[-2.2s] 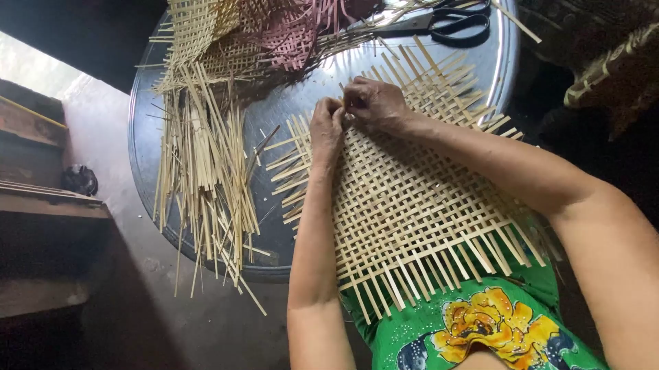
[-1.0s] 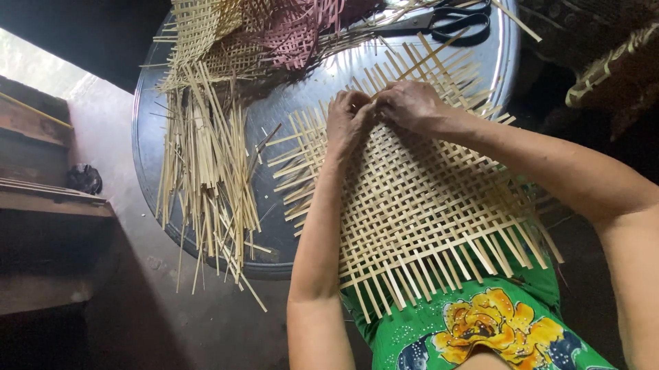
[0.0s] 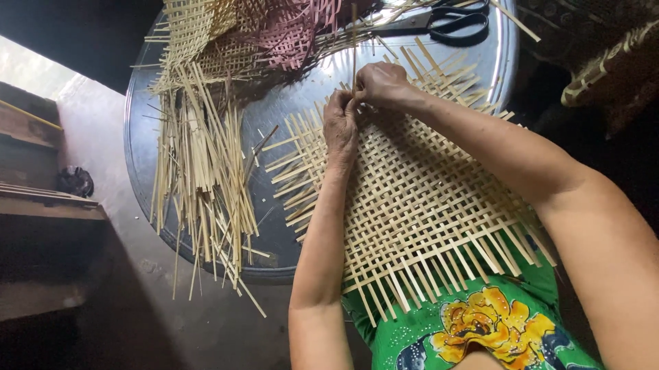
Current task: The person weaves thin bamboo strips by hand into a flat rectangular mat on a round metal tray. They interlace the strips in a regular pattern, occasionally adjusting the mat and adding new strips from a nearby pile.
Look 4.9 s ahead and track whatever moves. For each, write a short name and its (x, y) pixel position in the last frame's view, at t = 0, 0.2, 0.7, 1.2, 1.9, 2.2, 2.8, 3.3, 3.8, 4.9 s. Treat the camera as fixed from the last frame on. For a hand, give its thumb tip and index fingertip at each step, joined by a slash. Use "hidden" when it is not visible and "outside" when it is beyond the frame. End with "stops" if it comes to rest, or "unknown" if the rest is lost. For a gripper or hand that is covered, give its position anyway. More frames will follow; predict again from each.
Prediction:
thin bamboo strip: (354, 90) (350, 92) (352, 102) (373, 100) (379, 99) (361, 90) (360, 93) (363, 96) (387, 92) (381, 85)
left hand: (360, 96)/(357, 103) (354, 96)/(353, 104) (355, 106)/(356, 105) (333, 106)/(335, 97) (372, 95)/(371, 93) (364, 91)/(368, 93) (364, 91)/(361, 95) (363, 93)/(362, 96) (371, 107)/(363, 98) (379, 89)/(381, 91)
right hand: (354, 101)/(363, 99) (344, 95)/(364, 96) (349, 94)/(358, 95) (384, 99)/(378, 93) (391, 98)/(388, 100) (372, 90)/(372, 95) (363, 96)/(376, 94) (371, 97)/(374, 95) (396, 84)/(392, 78) (385, 90)/(393, 92)

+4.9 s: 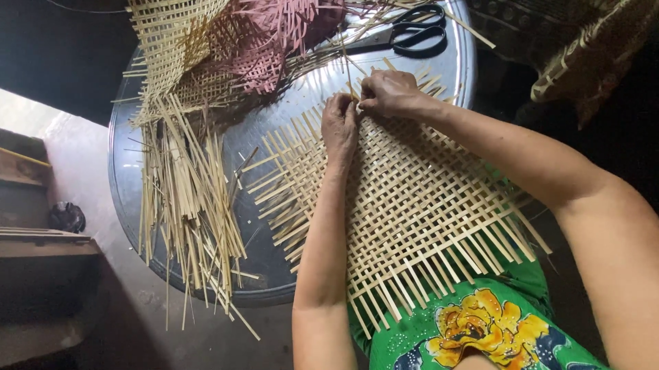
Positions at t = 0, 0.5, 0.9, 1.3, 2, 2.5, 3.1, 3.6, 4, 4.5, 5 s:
thin bamboo strip: (355, 98) (348, 95) (350, 96) (347, 91) (348, 100) (357, 103) (374, 95) (368, 85) (360, 84) stops
left hand: (353, 102)/(355, 103) (353, 100)/(352, 102) (353, 100)/(353, 103) (351, 99)/(352, 101) (347, 100)/(344, 103) (357, 107)/(355, 107) (349, 113)/(358, 101) (369, 94)/(368, 97) (365, 94)/(365, 95) (367, 93)/(365, 95) (361, 93)/(359, 97)
right hand: (360, 102)/(367, 103) (360, 91)/(359, 87) (360, 97)/(357, 94) (353, 96)/(362, 95) (352, 101)/(355, 94) (354, 96)/(355, 94) (385, 85)/(391, 72) (385, 19)/(381, 36) (365, 91)/(361, 88) (359, 82)/(365, 90) (362, 95)/(368, 90)

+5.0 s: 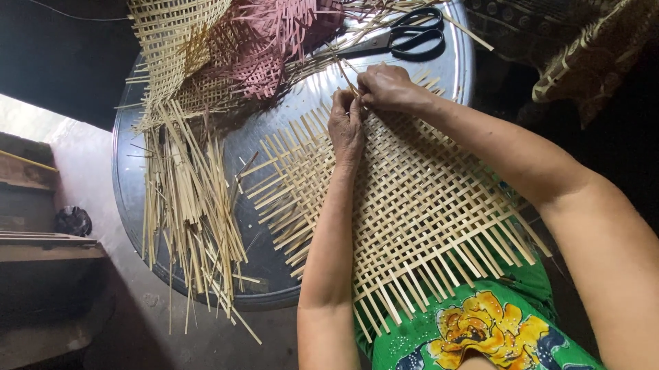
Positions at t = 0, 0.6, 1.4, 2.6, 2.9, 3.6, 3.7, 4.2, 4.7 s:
thin bamboo strip: (356, 92) (365, 104) (387, 87) (372, 94) (379, 95) (389, 80) (387, 83) (381, 84) (395, 88)
left hand: (359, 97)/(356, 102) (363, 104)/(359, 105) (386, 97)/(382, 96) (371, 93)/(369, 95) (378, 101)/(376, 102) (391, 83)/(387, 84) (389, 86)/(385, 86) (381, 81)/(374, 85) (387, 93)/(383, 90)
right hand: (360, 99)/(366, 94) (361, 97)/(366, 94) (391, 54)/(401, 66) (371, 85)/(376, 82) (373, 82)/(382, 73) (390, 73)/(388, 73) (384, 77)/(385, 76) (381, 73)/(388, 75) (396, 70)/(400, 68)

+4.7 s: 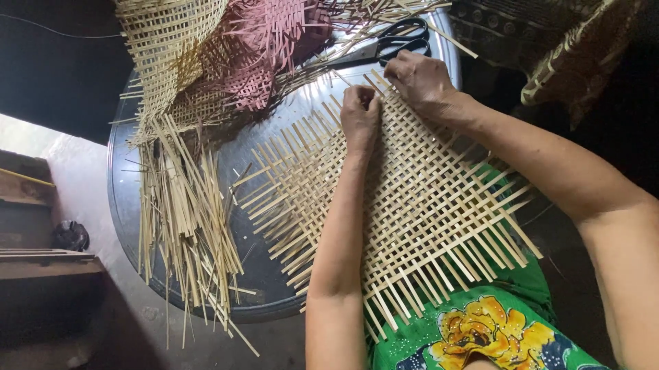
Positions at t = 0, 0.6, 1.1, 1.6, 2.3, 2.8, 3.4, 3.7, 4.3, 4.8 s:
left hand: (378, 98)/(373, 95) (378, 95)/(369, 81) (379, 98)/(379, 96) (388, 102)/(386, 94) (348, 101)/(352, 99) (316, 164)/(298, 149) (318, 163)/(303, 158) (318, 162)/(303, 160) (310, 163)/(298, 154) (303, 169)/(304, 165)
right hand: (386, 76)/(389, 74) (393, 87)/(393, 84) (394, 85)/(389, 82) (395, 83)/(393, 78) (411, 76)/(390, 66) (346, 149)/(332, 127) (342, 139)/(339, 126) (342, 137)/(338, 128) (335, 144)/(332, 133) (320, 159)/(318, 144)

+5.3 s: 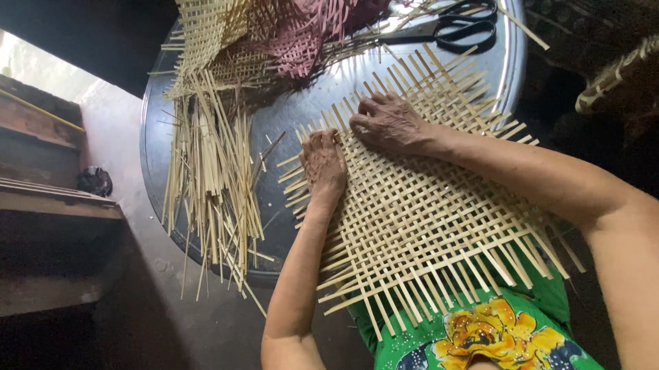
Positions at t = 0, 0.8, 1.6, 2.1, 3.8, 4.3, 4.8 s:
woven bamboo mat: (421, 192) (421, 191) (419, 192) (418, 193) (333, 87) (327, 217) (341, 202)
left hand: (334, 148)/(337, 140) (332, 148)/(322, 139) (344, 144)/(347, 128) (340, 147)/(343, 125) (108, 192)/(102, 193) (230, 278)/(209, 274) (302, 288)/(277, 285)
right hand: (361, 136)/(357, 125) (407, 101)/(414, 80) (383, 120)/(377, 109) (381, 133)/(366, 117) unknown

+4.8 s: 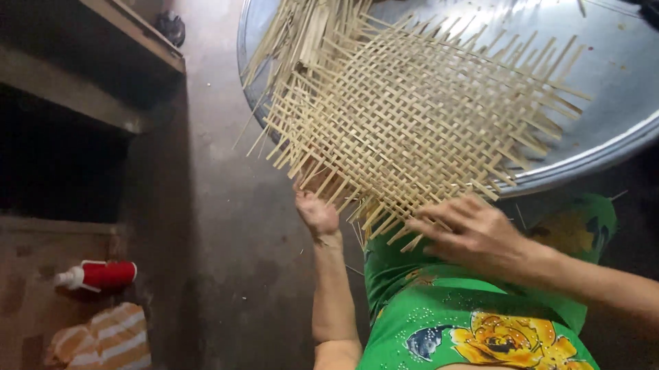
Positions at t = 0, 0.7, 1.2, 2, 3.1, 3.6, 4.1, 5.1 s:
woven bamboo mat: (417, 123) (424, 151) (420, 159) (496, 125) (506, 146) (507, 146) (509, 146) (503, 147)
left hand: (326, 191)/(307, 175) (284, 203)/(307, 207) (307, 189)/(304, 174) (340, 162)/(348, 142) (365, 139)/(367, 126) (378, 152)/(377, 149) (375, 146)/(377, 143) (368, 165)/(371, 156)
right hand: (421, 246)/(411, 228) (442, 238)/(423, 205) (487, 131)/(491, 88) (618, 44)/(620, 31) (386, 128)/(385, 118) (394, 136)/(392, 133) (394, 136)/(395, 135) (380, 145)/(379, 145)

